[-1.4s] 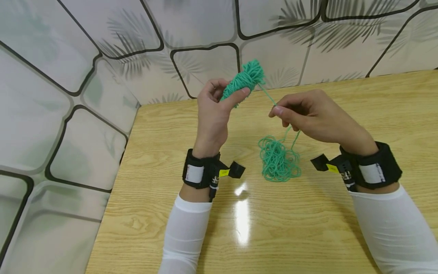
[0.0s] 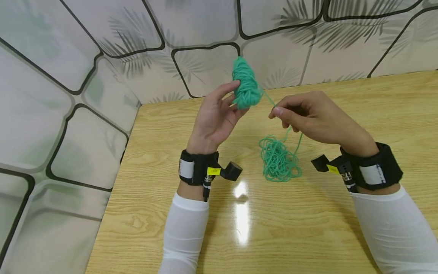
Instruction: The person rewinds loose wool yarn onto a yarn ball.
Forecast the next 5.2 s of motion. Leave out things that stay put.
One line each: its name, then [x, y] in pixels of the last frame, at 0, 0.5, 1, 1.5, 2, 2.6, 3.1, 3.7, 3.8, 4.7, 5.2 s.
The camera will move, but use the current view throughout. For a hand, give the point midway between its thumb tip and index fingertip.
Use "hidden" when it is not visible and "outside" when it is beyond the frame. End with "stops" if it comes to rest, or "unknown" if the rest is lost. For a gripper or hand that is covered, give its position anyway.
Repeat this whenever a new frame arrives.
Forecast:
green yarn ball: [246, 83] [246, 82] [232, 78] [234, 86] [244, 94] [257, 89] [249, 91] [248, 89] [249, 90] [253, 92] [250, 90]
left hand: [241, 82] [242, 88] [231, 78] [238, 83] [245, 87] [249, 88] [252, 85] [245, 89] [245, 89] [250, 89] [246, 81]

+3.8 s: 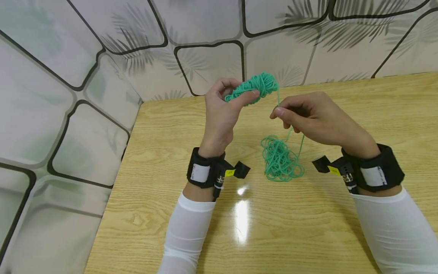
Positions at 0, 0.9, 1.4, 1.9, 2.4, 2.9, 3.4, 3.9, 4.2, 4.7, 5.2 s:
green yarn ball: [253, 88] [257, 91] [253, 89] [258, 89] [261, 85] [252, 91] [246, 86] [246, 88] [242, 80] [240, 82] [246, 95]
left hand: [249, 87] [254, 88] [250, 80] [252, 89] [255, 90] [256, 87] [242, 84] [242, 83] [238, 80] [242, 83] [251, 88]
right hand: [277, 116] [278, 116] [276, 117] [277, 116] [279, 114] [278, 114] [277, 113] [277, 114] [281, 110] [307, 79] [316, 75]

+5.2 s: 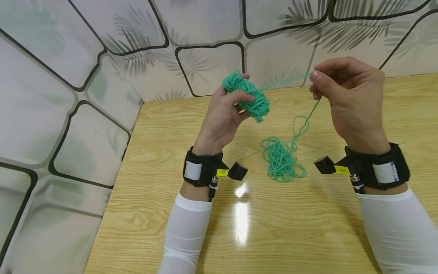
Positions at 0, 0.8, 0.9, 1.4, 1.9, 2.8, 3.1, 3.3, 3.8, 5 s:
green yarn ball: [246, 96] [255, 88] [258, 89] [247, 83] [244, 79] [235, 85] [244, 88] [244, 92] [243, 96] [242, 83]
left hand: [252, 89] [247, 82] [249, 87] [241, 81] [239, 80] [233, 75] [241, 89] [245, 90] [246, 96] [241, 80]
right hand: [317, 76] [309, 79] [308, 80] [304, 84] [302, 86] [297, 94] [299, 91] [302, 88] stops

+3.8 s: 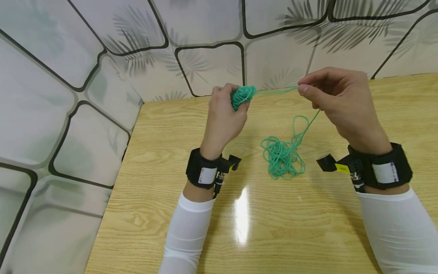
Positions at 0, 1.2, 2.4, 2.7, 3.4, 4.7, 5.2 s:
green yarn ball: [242, 97] [241, 84] [235, 83] [237, 83] [250, 94] [246, 85] [238, 81]
left hand: [245, 96] [241, 80] [232, 84] [232, 76] [248, 87] [250, 87] [235, 82]
right hand: [303, 88] [301, 89] [298, 91] [298, 91] [298, 91] [293, 96] [291, 99]

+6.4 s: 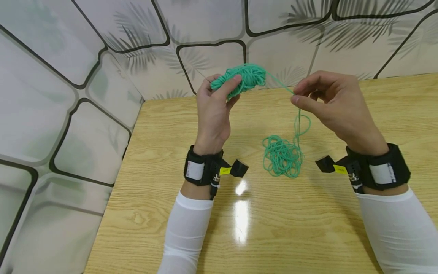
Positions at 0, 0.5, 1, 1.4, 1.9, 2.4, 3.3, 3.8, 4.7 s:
green yarn ball: [239, 80] [238, 80] [237, 83] [241, 83] [260, 108] [294, 165] [295, 129] [249, 82] [250, 105]
loose green yarn: [283, 156] [281, 156] [280, 155] [280, 154] [280, 154] [288, 148] [290, 157] [283, 153] [280, 153]
left hand: [233, 78] [233, 75] [243, 82] [235, 82] [248, 87] [284, 134] [285, 137] [243, 81] [261, 102]
right hand: [295, 97] [296, 98] [296, 98] [297, 97] [297, 96] [294, 101] [306, 89] [299, 105] [282, 113]

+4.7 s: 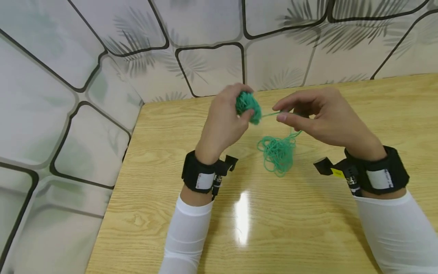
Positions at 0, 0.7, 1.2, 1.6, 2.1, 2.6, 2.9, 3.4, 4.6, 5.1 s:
green yarn ball: [248, 107] [277, 125] [277, 127] [268, 131] [263, 132] [277, 131] [249, 87] [251, 102] [271, 146] [266, 140]
loose green yarn: [278, 153] [285, 157] [285, 159] [287, 159] [289, 157] [292, 159] [292, 155] [292, 155] hidden [292, 158]
left hand: [259, 103] [264, 109] [264, 115] [265, 120] [260, 118] [266, 117] [254, 95] [256, 105] [266, 128] [262, 127]
right hand: [280, 114] [290, 101] [294, 96] [290, 101] [288, 102] [289, 102] [283, 106] [278, 116] unknown

